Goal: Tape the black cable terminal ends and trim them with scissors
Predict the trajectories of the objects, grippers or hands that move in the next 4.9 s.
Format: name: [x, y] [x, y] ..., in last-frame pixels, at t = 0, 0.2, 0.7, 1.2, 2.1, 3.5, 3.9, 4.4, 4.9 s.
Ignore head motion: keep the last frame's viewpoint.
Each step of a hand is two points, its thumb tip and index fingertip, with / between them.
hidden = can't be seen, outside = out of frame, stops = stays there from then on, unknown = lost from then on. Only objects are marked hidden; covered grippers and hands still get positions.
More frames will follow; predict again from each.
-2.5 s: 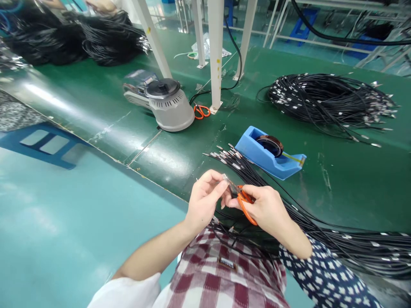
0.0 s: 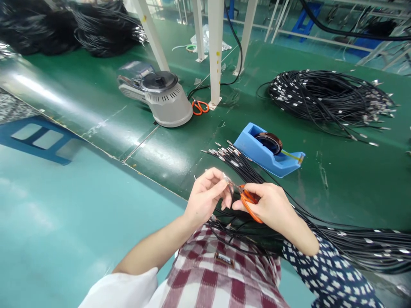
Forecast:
orange-handled scissors: [245, 198] [247, 199] [247, 200] [249, 203] [249, 206] stops
left hand: [229, 180]/[225, 183] [230, 180]/[226, 183] [230, 179]/[227, 183] [231, 181]/[229, 185] [232, 183]/[229, 185] [235, 185]/[231, 186] [236, 186]/[232, 188] [235, 183]/[230, 187] [235, 185]/[229, 186]
right hand: [232, 200]/[255, 204] [232, 200]/[255, 207] [233, 201]/[253, 209] [233, 203]/[255, 211] [233, 206]/[258, 212] [233, 205]/[259, 211] [234, 206]/[253, 216] [234, 207]/[257, 214] [233, 210]/[252, 218]

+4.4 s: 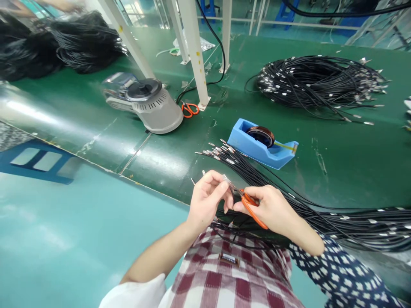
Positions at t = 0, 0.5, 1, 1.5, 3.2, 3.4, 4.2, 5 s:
orange-handled scissors: [248, 202] [248, 204] [248, 205] [247, 202] hidden [314, 268] [307, 276] [311, 247]
black cable with metal terminal: [231, 193] [231, 194] [232, 196] [233, 197] [277, 253] [279, 257] [273, 264] [269, 259]
left hand: [229, 181]/[224, 185] [228, 182]/[224, 184] [227, 184]/[225, 186] [229, 184]/[227, 186] [279, 255]/[285, 255] [282, 262]/[283, 261] [286, 278]/[276, 266] [275, 264]/[271, 260]

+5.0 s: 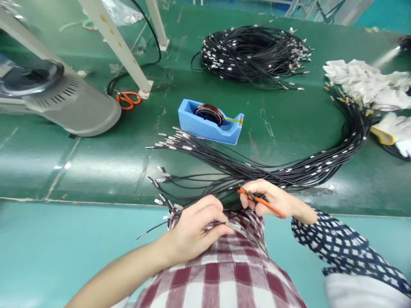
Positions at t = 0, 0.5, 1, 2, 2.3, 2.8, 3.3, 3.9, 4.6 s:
orange-handled scissors: [259, 201] [250, 185] [243, 172] [196, 166] [195, 166] [194, 167] [204, 161] [204, 159] [205, 166]
black cable with metal terminal: [226, 224] [168, 199] hidden hidden hidden hidden hidden hidden hidden
black cable with metal terminal: hidden hidden [160, 146] [148, 152] [153, 154] [148, 158] [180, 163] hidden hidden
black cable with metal terminal: hidden hidden hidden hidden hidden hidden hidden [178, 152] [168, 157]
left hand: [231, 226]/[227, 224] [160, 188]/[166, 186] [148, 148]/[149, 149] [134, 150]/[141, 144] [140, 149]/[144, 149] [139, 151]/[141, 152] [165, 154]/[170, 151] [169, 151]/[174, 150] [156, 159]/[156, 158]
right hand: [249, 215]/[250, 210] [244, 184]/[242, 192] [235, 175]/[235, 182] [182, 171]/[193, 174] [180, 171]/[192, 175] [178, 171]/[192, 178] [190, 160]/[204, 172] [189, 158]/[201, 170] [186, 170]/[206, 169]

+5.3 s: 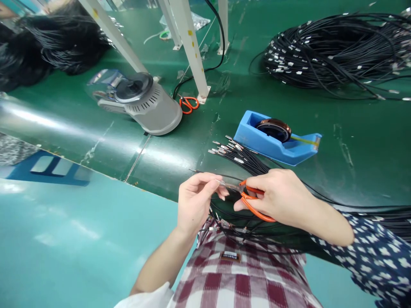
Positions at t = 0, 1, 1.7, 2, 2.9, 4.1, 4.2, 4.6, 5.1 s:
orange-handled scissors: [249, 195] [254, 198] [256, 200] [256, 199] [259, 198] [244, 195] [251, 195] [264, 190] [241, 186]
black cable with metal terminal: hidden hidden hidden hidden hidden hidden hidden [220, 157] [221, 176]
left hand: [220, 180]/[220, 180] [223, 182]/[222, 182] [225, 184]/[224, 186] [224, 185]/[223, 187] [223, 185]/[225, 185] [215, 185]/[217, 180] [211, 180]/[215, 180] [208, 154]/[212, 154] [208, 175]/[209, 176]
right hand: [234, 199]/[262, 199] [238, 208]/[263, 203] [238, 212]/[265, 204] [239, 209]/[265, 203] [241, 207]/[264, 203] [231, 199]/[253, 197] [235, 195]/[257, 196] [249, 190]/[270, 196] [227, 190]/[249, 187]

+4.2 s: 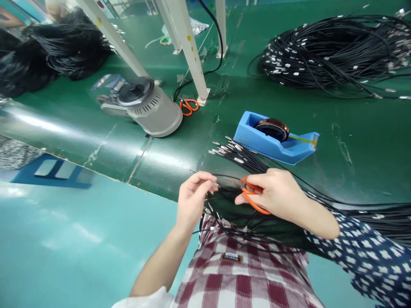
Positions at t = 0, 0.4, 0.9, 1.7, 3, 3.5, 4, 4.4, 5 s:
orange-handled scissors: [251, 193] [264, 188] [241, 184] [242, 187] [244, 188] [244, 188] [252, 187] [262, 186] [248, 189]
black cable with metal terminal: hidden [221, 157] [221, 175] stops
left hand: [211, 180]/[216, 179] [208, 154]/[212, 154] [208, 174]/[209, 175] [211, 177]/[210, 177] [213, 179]/[212, 180] [214, 181]/[214, 181] [213, 177]/[213, 178] [208, 169]/[203, 165] [211, 177]/[207, 171]
right hand: [235, 194]/[257, 194] [249, 189]/[270, 194] [227, 189]/[249, 185] [224, 194]/[251, 192] [230, 196]/[255, 189] [231, 197]/[254, 191] [233, 194]/[254, 197] [243, 187]/[251, 195] [233, 193]/[254, 191]

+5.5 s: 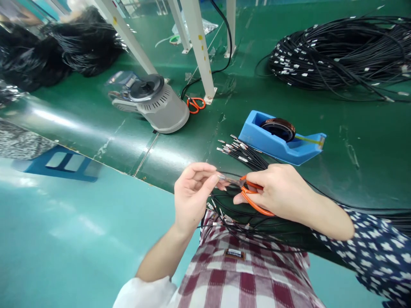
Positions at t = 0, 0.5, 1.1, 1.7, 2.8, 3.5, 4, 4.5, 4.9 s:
orange-handled scissors: [249, 190] [252, 190] [254, 193] [303, 185] [247, 181] [256, 180] [250, 184] [268, 178] [280, 175]
black cable with metal terminal: hidden hidden hidden hidden [222, 173] [227, 170] [226, 171] [238, 173] hidden
left hand: [219, 175]/[214, 169] [222, 176]/[216, 171] [223, 178]/[218, 174] [210, 164]/[215, 163] [213, 169]/[213, 175] [211, 173]/[212, 174] [213, 180]/[208, 174] [224, 169]/[231, 167] [241, 163]/[243, 165]
right hand: [233, 194]/[259, 193] [234, 198]/[257, 198] [236, 196]/[265, 198] [291, 180]/[288, 192] [229, 188]/[257, 187] [237, 185]/[256, 187] [235, 189]/[257, 187] unknown

